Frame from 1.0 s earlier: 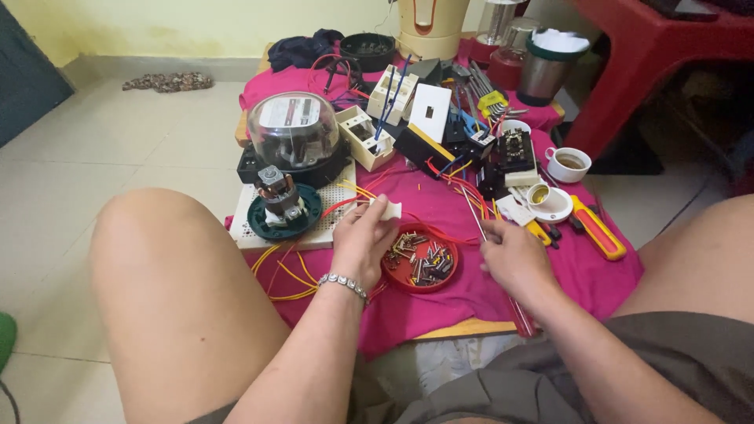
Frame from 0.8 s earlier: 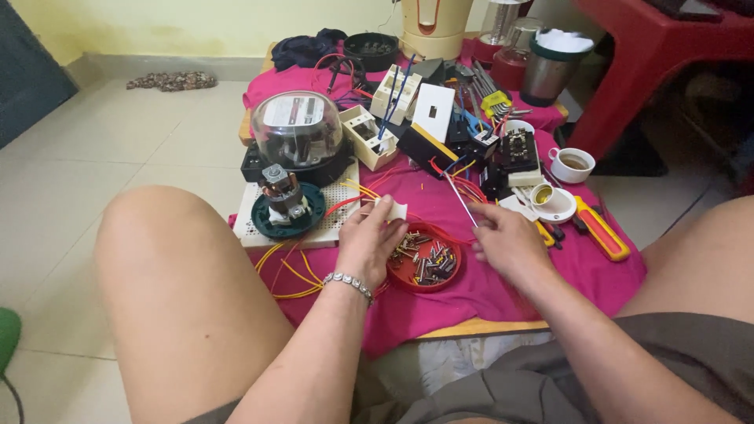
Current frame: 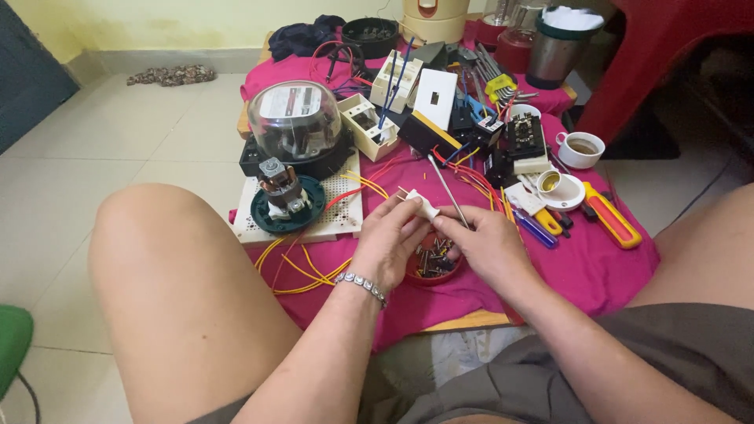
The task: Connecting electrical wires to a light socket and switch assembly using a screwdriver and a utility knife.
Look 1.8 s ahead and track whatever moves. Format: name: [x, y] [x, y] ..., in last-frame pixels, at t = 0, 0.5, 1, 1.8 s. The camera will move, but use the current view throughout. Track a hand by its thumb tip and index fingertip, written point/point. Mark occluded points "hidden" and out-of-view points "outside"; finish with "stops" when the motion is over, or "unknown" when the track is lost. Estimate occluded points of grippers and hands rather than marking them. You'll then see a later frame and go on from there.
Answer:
left hand: [424, 194]/[403, 192] [421, 195]/[402, 191] [422, 198]/[412, 193] [402, 207]/[398, 190]
right hand: [439, 226]/[436, 213] [436, 232]/[433, 211] [439, 226]/[438, 212] [449, 214]/[443, 218]

